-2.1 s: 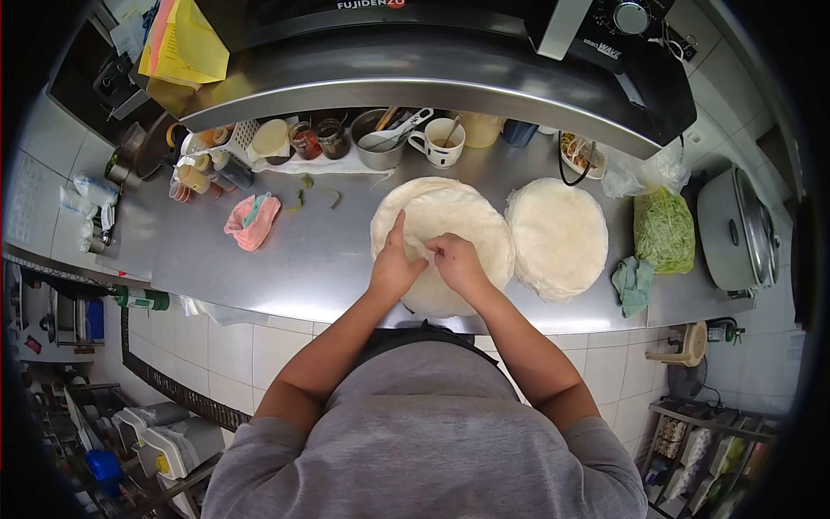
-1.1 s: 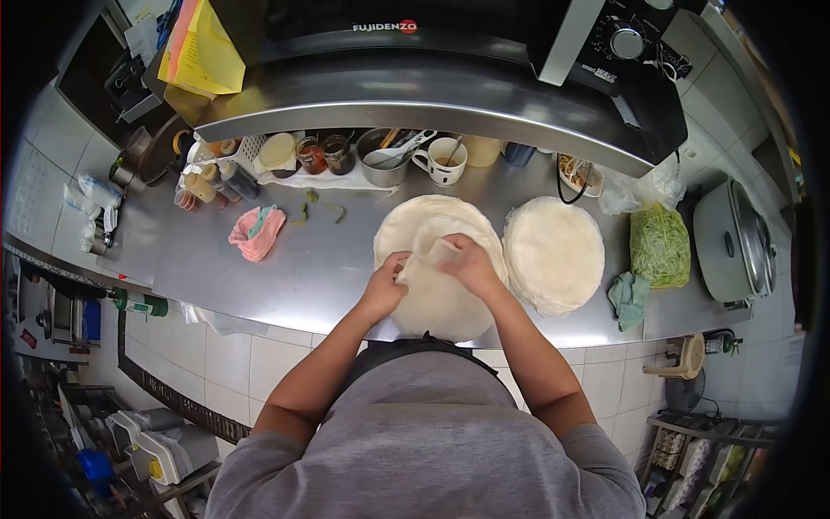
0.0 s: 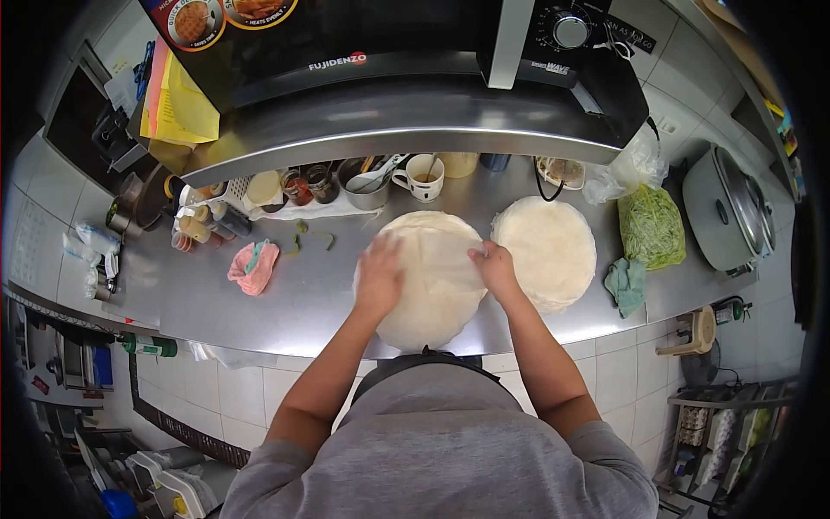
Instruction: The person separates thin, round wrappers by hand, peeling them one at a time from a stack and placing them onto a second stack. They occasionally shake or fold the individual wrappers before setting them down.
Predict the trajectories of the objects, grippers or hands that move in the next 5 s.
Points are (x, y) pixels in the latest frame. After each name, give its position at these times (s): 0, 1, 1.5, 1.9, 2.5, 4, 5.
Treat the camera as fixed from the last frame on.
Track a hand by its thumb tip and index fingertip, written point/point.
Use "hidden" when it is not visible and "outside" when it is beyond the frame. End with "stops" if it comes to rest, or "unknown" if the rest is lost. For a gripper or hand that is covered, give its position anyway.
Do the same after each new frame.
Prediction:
thin round white wrapper: (438, 283) (619, 324) (584, 248) (546, 254) stops
thin round white wrapper: hidden hidden hidden hidden hidden (409, 293) (429, 295)
left hand: (396, 266)/(385, 238) (593, 306)/(605, 245) (575, 221)/(576, 217) (530, 275)/(539, 265) (473, 308)/(467, 294) (405, 314)/(397, 284) (402, 319)/(395, 292)
right hand: (470, 251)/(478, 252) (648, 296)/(642, 296) (635, 234)/(635, 230) (591, 277)/(586, 268) (530, 294)/(526, 289) (402, 296)/(401, 290) (430, 265)/(429, 262)

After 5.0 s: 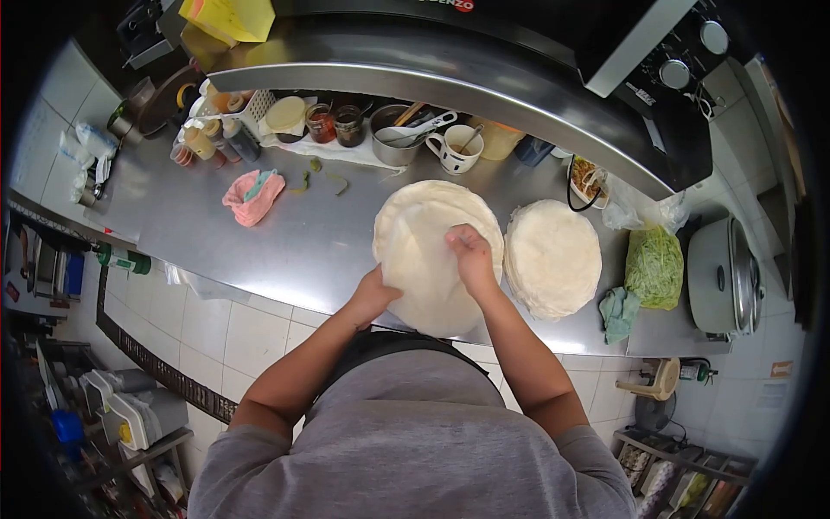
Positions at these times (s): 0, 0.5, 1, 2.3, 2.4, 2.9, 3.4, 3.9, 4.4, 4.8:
thin round white wrapper: (438, 270) (446, 273) (442, 260) (450, 272) (452, 266) (513, 276) (584, 332) (592, 270) (554, 261) (554, 260)
small bunch of round wrappers: (423, 272) (432, 278) (430, 268) (437, 278) (436, 274) (415, 264) stops
left hand: (405, 289)/(404, 258) (402, 265)/(405, 246) (397, 241)/(399, 225) (435, 272)/(437, 251) (423, 267)/(425, 245) (383, 248)/(384, 231) (568, 331)/(593, 278) (597, 238)/(600, 234) (534, 272)/(547, 265) (469, 300)/(468, 280)
right hand: (447, 240)/(447, 237) (469, 249)/(472, 246) (493, 231)/(495, 231) (483, 240)/(496, 230) (488, 241)/(499, 235) (560, 254)/(564, 257) (589, 330)/(592, 312) (647, 284)/(651, 277) (591, 297)/(591, 287) (585, 301)/(586, 289)

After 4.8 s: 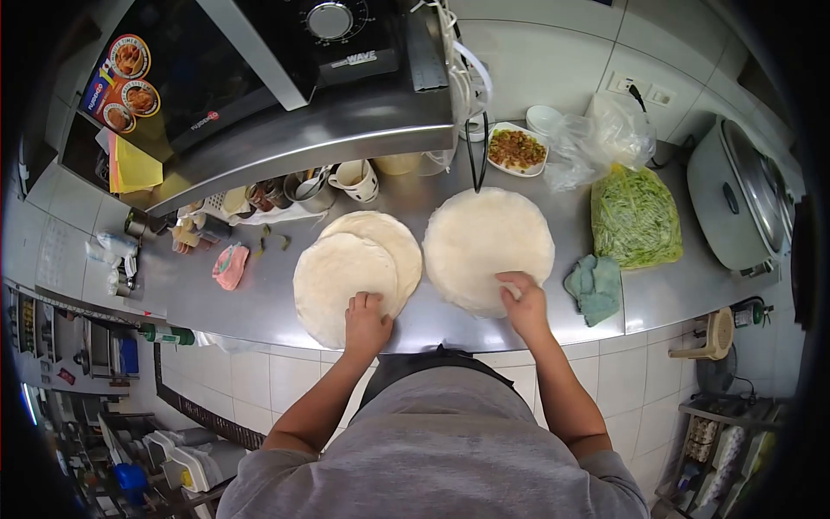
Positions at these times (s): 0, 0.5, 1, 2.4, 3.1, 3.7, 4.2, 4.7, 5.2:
small bunch of round wrappers: (344, 288) (363, 275) (359, 277) (333, 264) (331, 265) (332, 264) (323, 265) (314, 268) (312, 281)
left hand: (383, 314)/(377, 296) (345, 264)/(349, 260) (305, 266)/(317, 259) (293, 275)/(301, 269) (299, 276)/(303, 271) (305, 272)/(307, 273) (302, 267)/(306, 256) (299, 282)/(303, 261) (292, 284)/(301, 275)
right hand: (508, 288)/(504, 274) (373, 280)/(376, 274) (384, 264)/(394, 259) (291, 278)/(298, 276) (304, 269)/(303, 273) (303, 271)/(307, 274) (309, 272)/(312, 275) (312, 268)/(315, 263) (336, 270)/(339, 257)

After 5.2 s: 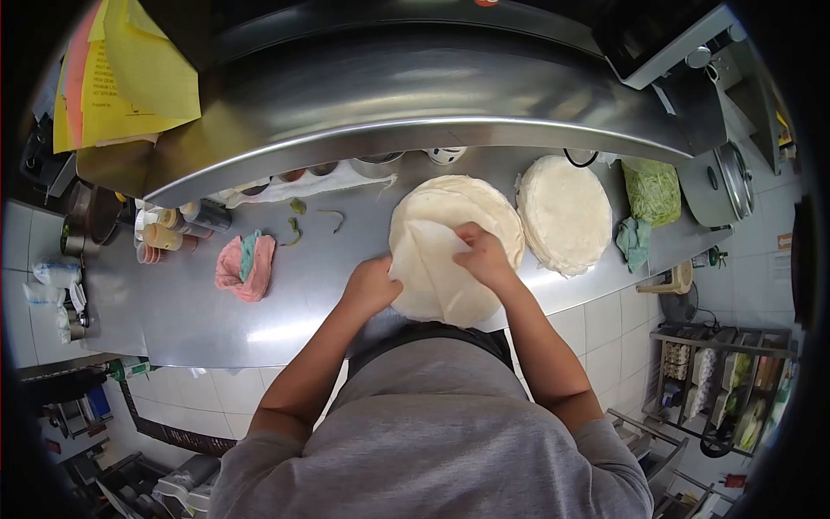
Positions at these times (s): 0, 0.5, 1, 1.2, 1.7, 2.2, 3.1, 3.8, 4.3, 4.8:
thin round white wrapper: (447, 270) (451, 253) (598, 260) (655, 270) (458, 257) (461, 255) (453, 263) (447, 265) stops
left hand: (394, 278)/(399, 262) (450, 277)/(438, 236) unknown
right hand: (459, 251)/(457, 234) (453, 222)/(454, 213) (655, 234)/(646, 234) (686, 229)/(675, 227) (449, 303)/(449, 285) (435, 282)/(438, 273) (440, 272)/(436, 262) (436, 275)/(439, 257) (437, 289)/(440, 286) (438, 275)/(434, 278)

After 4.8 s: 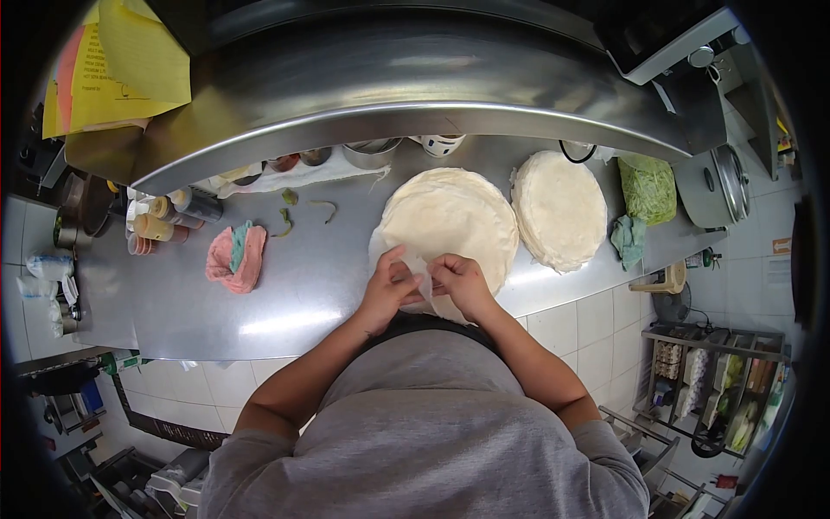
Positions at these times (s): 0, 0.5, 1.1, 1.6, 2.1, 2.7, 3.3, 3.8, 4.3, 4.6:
thin round white wrapper: (436, 262) (435, 253) (445, 239) (444, 241) (445, 241) (445, 244) (441, 246) (455, 251) (459, 258) (459, 262)
left hand: (418, 276)/(403, 251) (397, 283)/(375, 225) (388, 256)/(376, 243) (400, 266)/(405, 267) (396, 256)/(399, 255) (408, 258)/(411, 262) (422, 256)/(426, 254) (423, 256)/(420, 242) (412, 265)/(410, 260) (435, 251)/(439, 236)
right hand: (430, 268)/(426, 271) (473, 238)/(485, 221) (510, 222)/(520, 214) (409, 272)/(413, 265) (407, 269)/(409, 266) (412, 257)/(412, 257) (427, 247)/(429, 243) (442, 253)/(437, 242) (475, 224)/(476, 219) (443, 254)/(446, 230)

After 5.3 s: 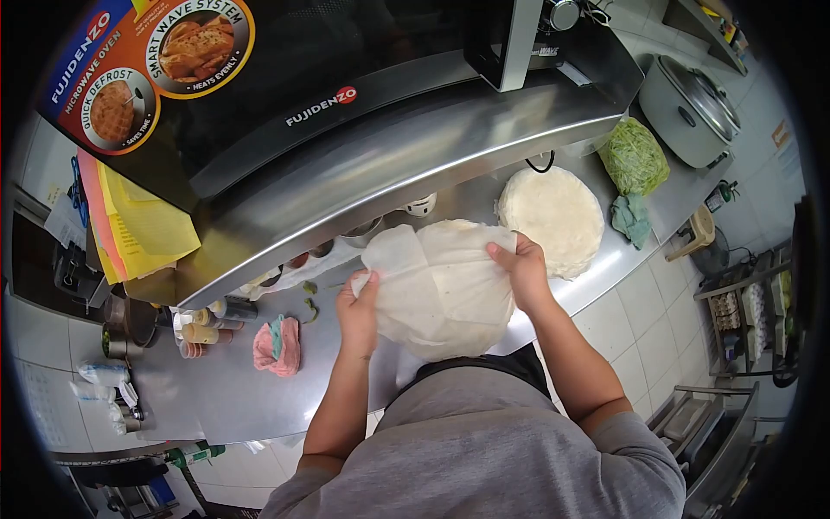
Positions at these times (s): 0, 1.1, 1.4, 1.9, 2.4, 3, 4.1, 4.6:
thin round white wrapper: (451, 288) (453, 347) (487, 324) (648, 215) (705, 219) (701, 224) (685, 222) (624, 193)
thin round white wrapper: (415, 288) (450, 365) (484, 335) (603, 243) (625, 238) (577, 215) (607, 208) (607, 208)
left hand: (376, 276)/(378, 270) (388, 319)/(449, 313) (473, 320)/(477, 314) (534, 246)/(530, 244) (592, 217)/(585, 228) (533, 211)/(523, 206) (653, 254)/(636, 194) (589, 189)/(592, 180)
right hand: (478, 254)/(481, 249) (481, 325)/(471, 310) (510, 312)/(508, 297) (687, 188)/(674, 180) (713, 198)/(709, 199) (712, 202)/(708, 203) (686, 203)/(680, 204) (649, 171)/(643, 166)

